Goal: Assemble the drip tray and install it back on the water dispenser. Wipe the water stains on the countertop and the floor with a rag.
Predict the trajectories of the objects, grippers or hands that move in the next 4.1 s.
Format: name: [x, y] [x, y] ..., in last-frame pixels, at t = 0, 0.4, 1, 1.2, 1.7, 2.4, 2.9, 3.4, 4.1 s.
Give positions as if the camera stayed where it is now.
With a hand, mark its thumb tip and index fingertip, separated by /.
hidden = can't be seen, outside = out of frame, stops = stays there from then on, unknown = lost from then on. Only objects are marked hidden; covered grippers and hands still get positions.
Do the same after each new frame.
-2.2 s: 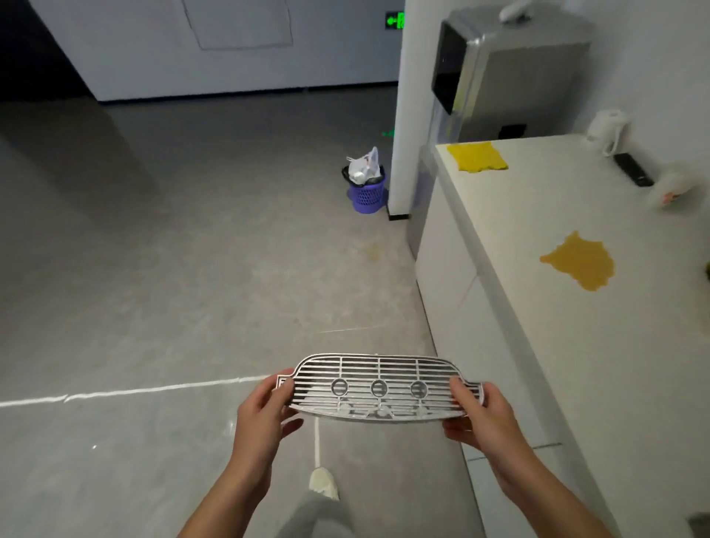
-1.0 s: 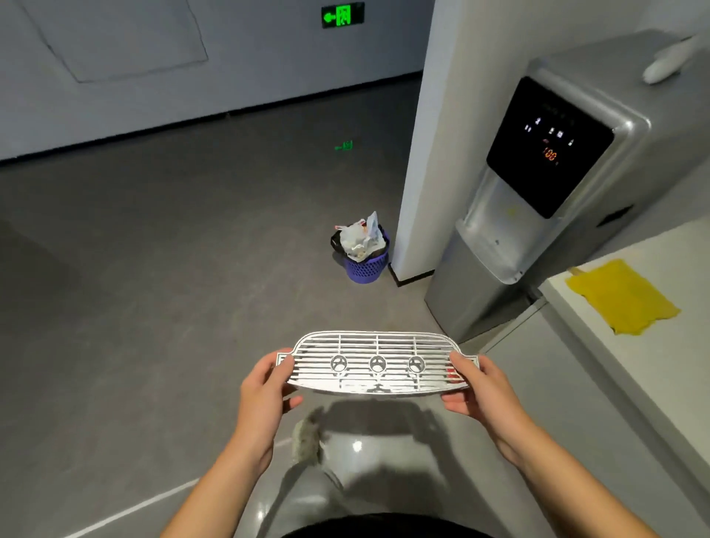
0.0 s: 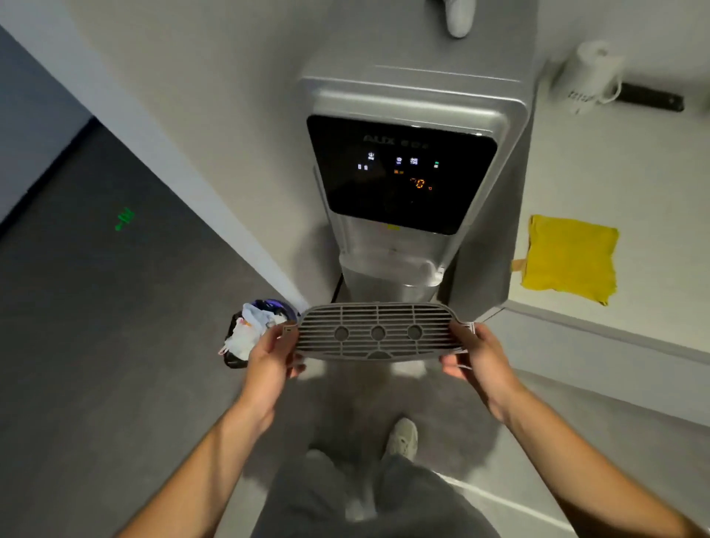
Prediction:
silver slotted drip tray: [378, 332] [378, 275] [389, 270] stops
yellow rag: [570, 258] [570, 258] [570, 258] [570, 258] [570, 258] [570, 258] [557, 277] outside outside
left hand: [292, 333]/[304, 331] [313, 258]/[321, 264] [340, 260]/[343, 259] [344, 253]/[346, 258] [342, 251]/[344, 252] [362, 269]/[365, 267] [425, 270]/[432, 259] [580, 296]/[585, 269] outside
right hand: [451, 323]/[449, 333] [437, 278]/[433, 284] [435, 275]/[431, 279] [438, 273]/[433, 278] [437, 268]/[432, 275] [497, 249]/[491, 244] [545, 270]/[563, 279] outside outside

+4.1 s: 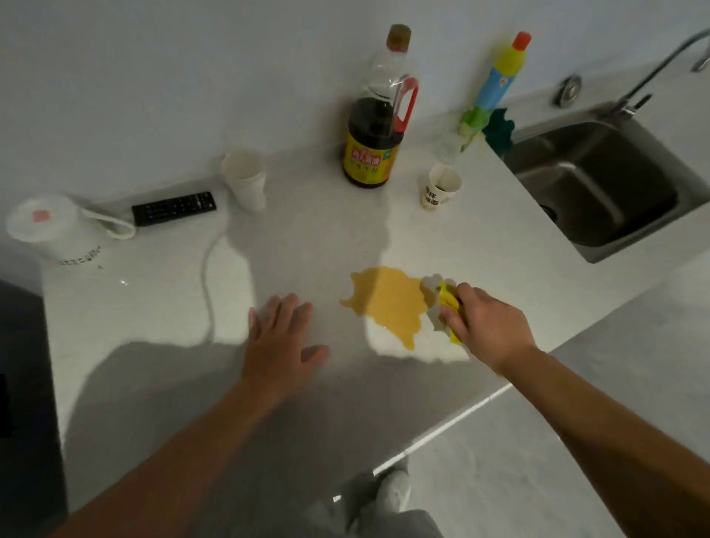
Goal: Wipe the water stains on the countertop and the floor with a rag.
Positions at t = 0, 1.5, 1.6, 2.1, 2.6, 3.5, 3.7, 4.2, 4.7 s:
yellow rag: [450, 308] [400, 261] [399, 266] [415, 342] [383, 265] [378, 263] [350, 246] [408, 329] [367, 316]
left hand: [325, 349]/[307, 309] [328, 346]/[306, 301] [329, 346]/[307, 300] [329, 344]/[306, 300] [319, 337]/[303, 302] [274, 359]/[266, 322] stops
right hand: [446, 309]/[462, 306] [386, 274]/[381, 252] [394, 283]/[382, 261] [389, 350]/[405, 317] [360, 264]/[366, 242] [356, 270]/[361, 242] [337, 257]/[324, 230] [395, 342]/[391, 308] [338, 316]/[359, 287]

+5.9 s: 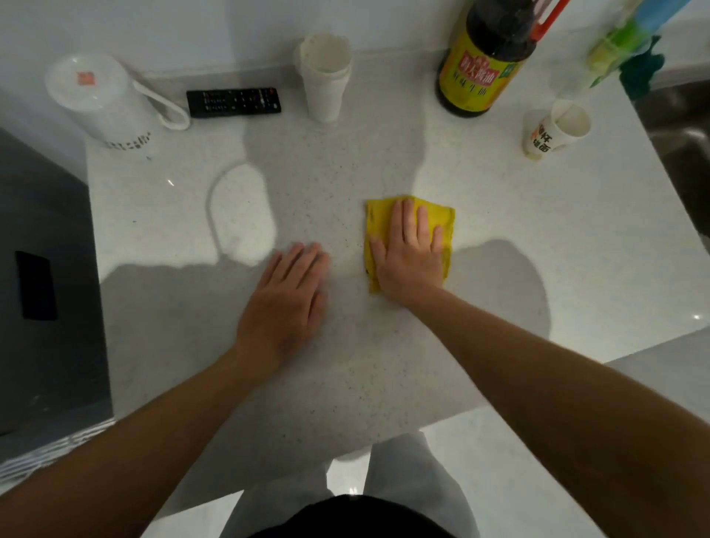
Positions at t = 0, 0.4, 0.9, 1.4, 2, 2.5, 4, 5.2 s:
yellow rag: [408, 242] [406, 286] [469, 239] [431, 267] [392, 269] [374, 291] [380, 395] outside
left hand: [319, 287]/[319, 252] [317, 287]/[316, 254] [310, 289]/[290, 247] [291, 281]/[291, 250] [283, 306]/[273, 259] [282, 306]/[273, 259] [210, 402]/[220, 389] outside
right hand: [375, 240]/[401, 209] [380, 298]/[391, 256] [439, 239]/[462, 206] [412, 284]/[413, 244] [355, 263]/[391, 234] [355, 312]/[353, 269] [343, 390]/[359, 380] outside

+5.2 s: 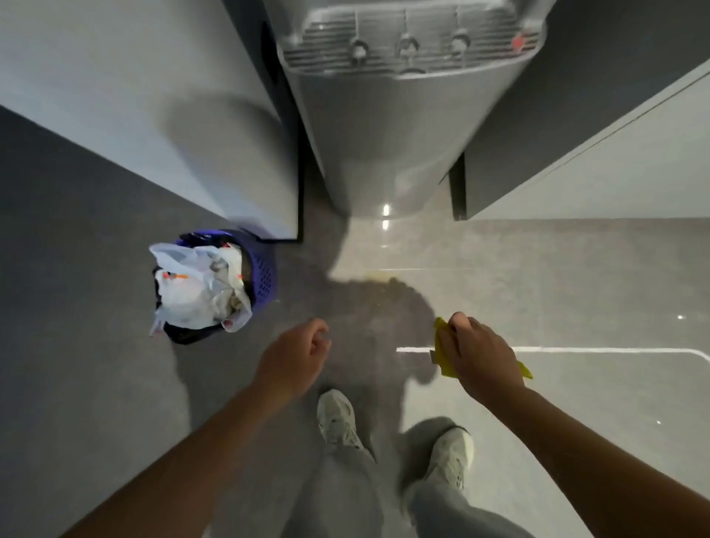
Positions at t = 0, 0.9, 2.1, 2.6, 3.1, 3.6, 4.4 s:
yellow rag: [460, 354] [424, 299] [383, 256] [393, 321] [366, 279] [382, 263] [420, 254]
left hand: [327, 341]/[327, 334] [340, 302]/[335, 282] [336, 301]/[333, 281] [326, 306]/[315, 286] [329, 319]/[316, 286] [330, 317]/[318, 284] [330, 318]/[329, 273]
right hand: [446, 330]/[455, 337] [404, 308]/[420, 285] [365, 267]/[372, 239] [370, 328]/[387, 307] [354, 297]/[352, 271] [361, 271]/[374, 245] [398, 257]/[417, 236]

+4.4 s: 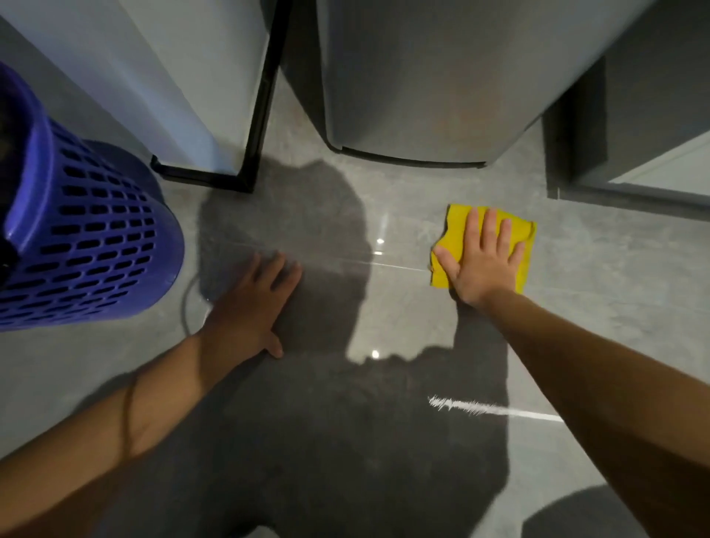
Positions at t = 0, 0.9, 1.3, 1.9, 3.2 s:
yellow rag: [483, 249] outside hidden hidden hidden
left hand: [283, 353]/[297, 259] [307, 502]/[294, 418] unknown
right hand: [440, 247]/[477, 216] outside unknown

